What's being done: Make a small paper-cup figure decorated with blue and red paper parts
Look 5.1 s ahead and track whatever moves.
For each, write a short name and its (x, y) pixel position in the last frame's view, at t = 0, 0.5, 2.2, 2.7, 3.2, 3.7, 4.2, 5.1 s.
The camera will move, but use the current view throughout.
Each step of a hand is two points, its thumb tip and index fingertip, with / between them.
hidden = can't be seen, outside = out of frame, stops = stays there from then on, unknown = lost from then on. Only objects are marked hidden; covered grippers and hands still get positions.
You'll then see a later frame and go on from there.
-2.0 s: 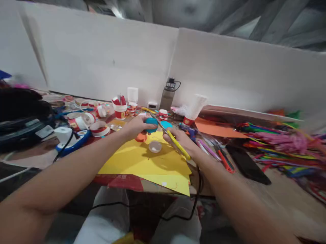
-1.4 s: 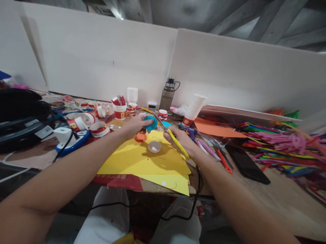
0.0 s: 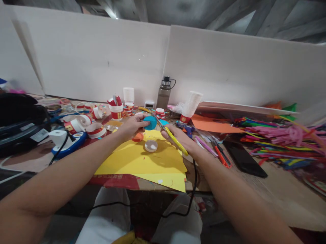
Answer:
yellow and red handled scissors: (169, 133) (168, 133) (168, 134) (169, 134) (169, 132) (170, 139) (182, 139) (182, 139)
blue paper circle: (150, 123) (150, 123) (150, 126) (149, 126) (150, 123) (144, 120) (149, 124) (153, 129)
left hand: (151, 123)/(151, 118) (152, 122)/(152, 119) (152, 126)/(152, 124) (152, 127)/(152, 124) (152, 123)/(152, 119) (145, 118)/(144, 120) (150, 123)/(146, 125) (134, 135)/(128, 138)
right hand: (161, 133)/(163, 134) (161, 132)/(164, 135) (161, 134)/(166, 138) (162, 136)/(169, 140) (164, 132)/(166, 135) (170, 137)/(172, 133) (154, 135)/(157, 119) (151, 134)/(153, 125)

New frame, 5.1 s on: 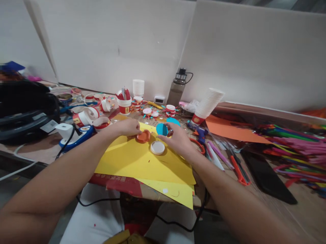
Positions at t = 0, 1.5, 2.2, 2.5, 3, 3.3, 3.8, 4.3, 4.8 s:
red cup base with orange lining: (143, 136) (158, 124) (158, 126) (160, 121) (160, 124) (162, 124) (162, 126) (158, 132) (157, 134)
left hand: (141, 134)/(134, 137) (158, 119)/(164, 125) (160, 123)/(164, 125) (161, 122)/(165, 121) (164, 132)/(166, 125) (164, 129)/(167, 126) (159, 120)/(166, 125) (160, 122)/(165, 127) (160, 122)/(162, 130)
right hand: (159, 135)/(162, 125) (161, 132)/(165, 113) (159, 133)/(164, 116) (164, 127)/(165, 120) (165, 127)/(167, 127) (166, 127)/(168, 126) (166, 127)/(169, 126) (166, 131)/(163, 121) (168, 130)/(162, 124)

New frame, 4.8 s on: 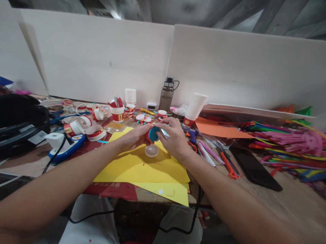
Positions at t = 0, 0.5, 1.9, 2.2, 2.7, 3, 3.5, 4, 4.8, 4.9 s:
blue paper circle: (154, 134) (155, 135) (152, 170) stops
red cup base with orange lining: (149, 136) (150, 137) (144, 128) (143, 124) (144, 124) (145, 125) (146, 127) (151, 129) stops
white paper cup base: (151, 151) (151, 151) (151, 151) (152, 149) (152, 138) (153, 134) (156, 129) (160, 129) (156, 131) (156, 131)
left hand: (151, 124)/(154, 132) (153, 125)/(155, 134) (149, 124)/(150, 125) (150, 131)/(150, 121) (141, 114)/(148, 120) (144, 116)/(149, 121) (144, 120)/(149, 123) (152, 133)/(156, 123) (152, 137)/(157, 122) (151, 137)/(157, 122)
right hand: (159, 131)/(153, 126) (158, 132)/(155, 128) (151, 147)/(151, 144) (152, 156)/(151, 148) (154, 144)/(150, 123) (156, 143)/(152, 125) (156, 139)/(156, 122) (157, 134)/(159, 122) (152, 137)/(157, 125) (151, 139)/(157, 125)

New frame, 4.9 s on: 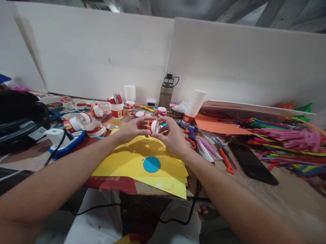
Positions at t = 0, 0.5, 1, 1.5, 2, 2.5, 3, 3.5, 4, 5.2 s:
white paper cup base: (155, 127) (154, 128) (154, 129) (155, 130) (155, 131) (155, 133) (155, 132) (153, 130) (155, 131) (149, 125)
left hand: (151, 133)/(157, 118) (151, 132)/(157, 118) (150, 133)/(157, 119) (150, 131)/(158, 121) (157, 130)/(160, 127) (157, 135)/(162, 132) (157, 135)/(158, 133) (155, 132)/(154, 133) (157, 133)/(156, 132) (151, 128)/(153, 125)
right hand: (151, 134)/(156, 121) (151, 136)/(154, 123) (150, 136)/(154, 125) (149, 137)/(154, 123) (152, 136)/(152, 125) (158, 130)/(157, 125) (156, 128)/(159, 128) (158, 129)/(159, 127) (158, 127)/(160, 127) (157, 131)/(157, 128)

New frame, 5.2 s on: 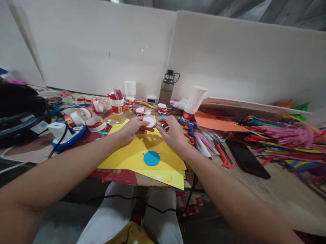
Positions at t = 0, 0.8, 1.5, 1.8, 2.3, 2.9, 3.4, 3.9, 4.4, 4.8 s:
white paper cup base: (149, 121) (149, 122) (152, 126) (153, 126) (153, 127) (153, 129) (154, 129) (155, 129) (154, 129) (155, 126)
left hand: (152, 124)/(153, 121) (152, 125)/(154, 121) (154, 128)/(156, 125) (155, 130)/(158, 126) (154, 131)/(159, 128) (154, 133)/(159, 130) (155, 132)/(159, 130) (157, 132)/(159, 129) (156, 132)/(159, 129) (154, 120)/(157, 123)
right hand: (157, 127)/(158, 124) (155, 131)/(154, 132) (154, 134)/(152, 120) (154, 134)/(152, 122) (154, 133)/(151, 122) (155, 135)/(151, 124) (155, 136)/(152, 124) (155, 135)/(152, 124) (154, 136)/(152, 124) (155, 133)/(154, 121)

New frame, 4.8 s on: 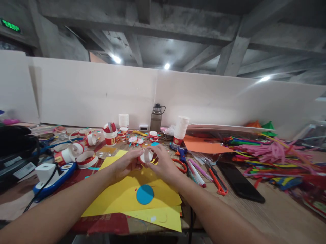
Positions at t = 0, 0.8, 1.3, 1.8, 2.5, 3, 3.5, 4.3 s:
red cup base with orange lining: (142, 159) (142, 157) (134, 143) (126, 136) (117, 127) (146, 158) (157, 182) (152, 165)
white paper cup base: (146, 156) (147, 154) (147, 154) (145, 167) stops
left hand: (144, 151)/(148, 152) (141, 150)/(146, 152) (133, 139)/(135, 141) (124, 129)/(129, 134) (107, 119)/(122, 123) (149, 169)/(153, 150) (152, 204)/(166, 173) (149, 174)/(157, 161)
right hand: (147, 164)/(145, 151) (148, 162)/(147, 149) (148, 162)/(147, 150) (145, 174)/(142, 167) (145, 162)/(145, 155) (159, 147)/(158, 144) (159, 148)/(158, 148) (159, 150)/(159, 155)

